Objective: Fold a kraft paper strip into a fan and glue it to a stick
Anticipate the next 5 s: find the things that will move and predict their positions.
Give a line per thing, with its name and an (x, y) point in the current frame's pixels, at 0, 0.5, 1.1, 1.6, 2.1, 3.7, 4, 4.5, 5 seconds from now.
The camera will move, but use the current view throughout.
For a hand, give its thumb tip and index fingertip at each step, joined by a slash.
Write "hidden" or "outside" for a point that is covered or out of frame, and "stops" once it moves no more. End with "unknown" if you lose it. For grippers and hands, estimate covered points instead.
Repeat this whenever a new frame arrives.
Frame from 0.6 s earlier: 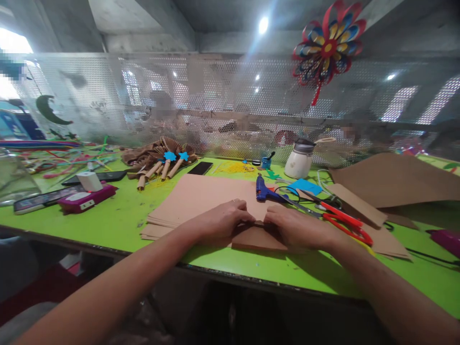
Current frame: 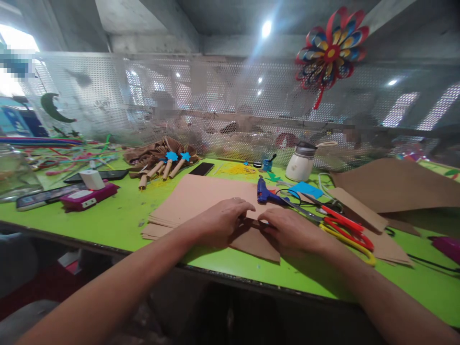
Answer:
pleated kraft paper strip: (255, 239) (253, 236) (245, 234) (250, 228) (254, 230) (259, 228) (258, 225) (284, 237) (254, 211)
left hand: (251, 226)/(258, 214) (247, 219)/(251, 219) (253, 217)/(249, 226) (255, 218)/(259, 218) (249, 218)/(253, 219) (248, 217)/(245, 223) (247, 212)/(237, 222) (252, 220)/(254, 224) (249, 205)/(251, 210)
right hand: (264, 227)/(265, 231) (261, 230)/(263, 233) (257, 225)/(258, 226) (258, 213)/(256, 216) (259, 217)/(259, 217) (270, 211)/(273, 219) (271, 209)/(272, 218) unknown

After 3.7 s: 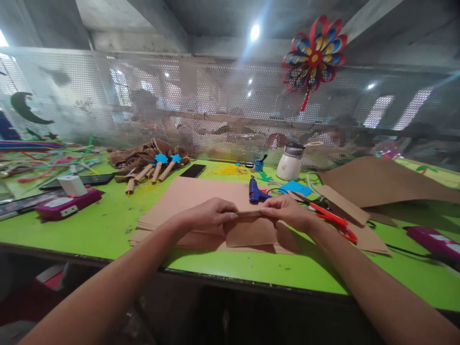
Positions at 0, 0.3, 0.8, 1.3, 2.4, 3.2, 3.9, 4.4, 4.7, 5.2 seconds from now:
pleated kraft paper strip: (250, 229) (249, 226) (274, 236) (245, 212) (247, 239) (247, 237) (246, 236) (244, 237) stops
left hand: (239, 219)/(237, 225) (239, 214)/(229, 224) (242, 222)/(245, 225) (240, 207)/(243, 211) (243, 225)/(242, 225) (241, 224)/(242, 226) (228, 227)/(235, 229) (222, 230)/(231, 230) (219, 231)/(226, 233) (232, 226)/(233, 227)

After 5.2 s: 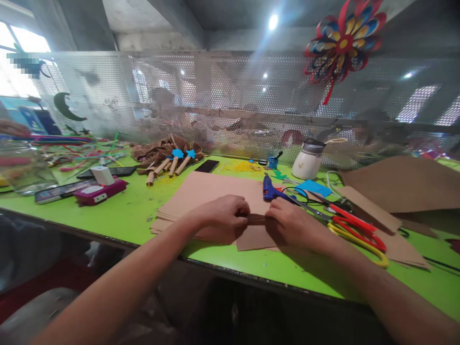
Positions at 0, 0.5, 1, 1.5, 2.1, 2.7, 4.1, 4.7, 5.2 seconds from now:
pleated kraft paper strip: (255, 232) (252, 230) (255, 227) (261, 222) (261, 224) (259, 227) (257, 219) (260, 217) (260, 216)
left hand: (246, 221)/(247, 222) (255, 214)/(255, 224) (254, 220)/(258, 222) (253, 218)/(266, 214) (254, 219)/(260, 219) (253, 220)/(257, 222) (254, 210)/(255, 211) (260, 213)/(253, 217) (258, 209)/(250, 212)
right hand: (274, 220)/(270, 224) (271, 216)/(260, 210) (271, 215)/(261, 203) (266, 211)/(262, 211) (268, 212)/(266, 214) (266, 216)/(261, 218) (259, 211)/(261, 213) (262, 209)/(265, 213) (262, 206)/(266, 208)

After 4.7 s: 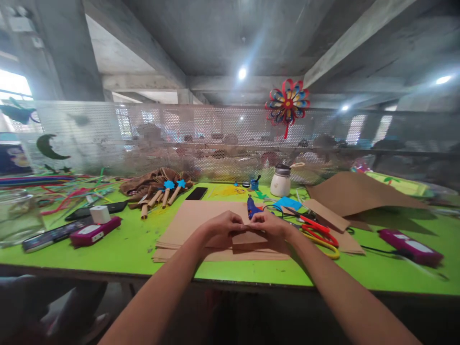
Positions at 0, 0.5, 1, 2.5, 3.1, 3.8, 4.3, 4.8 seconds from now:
pleated kraft paper strip: (249, 234) (249, 234) (251, 237) (249, 217) (246, 241) stops
right hand: (250, 227)/(253, 230) (250, 225)/(253, 226) (255, 230)/(256, 232) (254, 219)/(250, 220) (248, 234)/(248, 235) (250, 234)/(250, 236) (255, 235)/(254, 239) (258, 240)/(252, 239)

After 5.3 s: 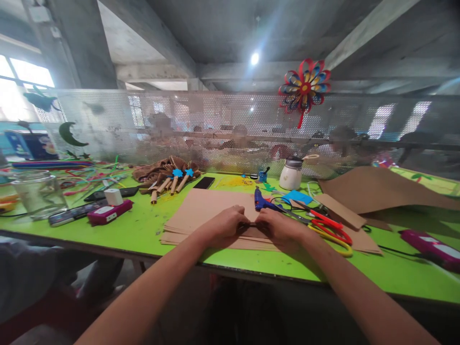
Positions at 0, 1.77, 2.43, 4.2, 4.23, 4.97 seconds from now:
pleated kraft paper strip: (253, 231) (248, 229) (246, 227) (271, 219) (270, 219) (248, 224)
right hand: (261, 230)/(258, 230) (258, 223)/(258, 226) (252, 226)/(251, 216) (262, 223)/(253, 224) (262, 223)/(253, 224) (257, 226)/(257, 227)

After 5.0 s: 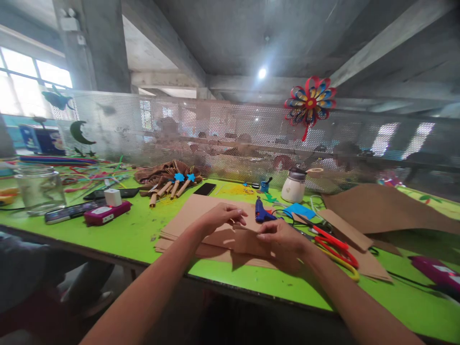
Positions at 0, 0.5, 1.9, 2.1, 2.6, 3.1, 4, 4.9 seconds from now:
pleated kraft paper strip: (249, 237) (252, 244) (255, 244) (256, 243) (256, 244) (254, 246) (256, 246) (252, 244)
left hand: (247, 216)/(250, 219) (251, 237)/(249, 239) (249, 241)/(244, 247) (248, 242)/(244, 247) (247, 242)/(247, 247) (252, 241)/(248, 243) (245, 245)/(248, 249) (244, 239)/(249, 243)

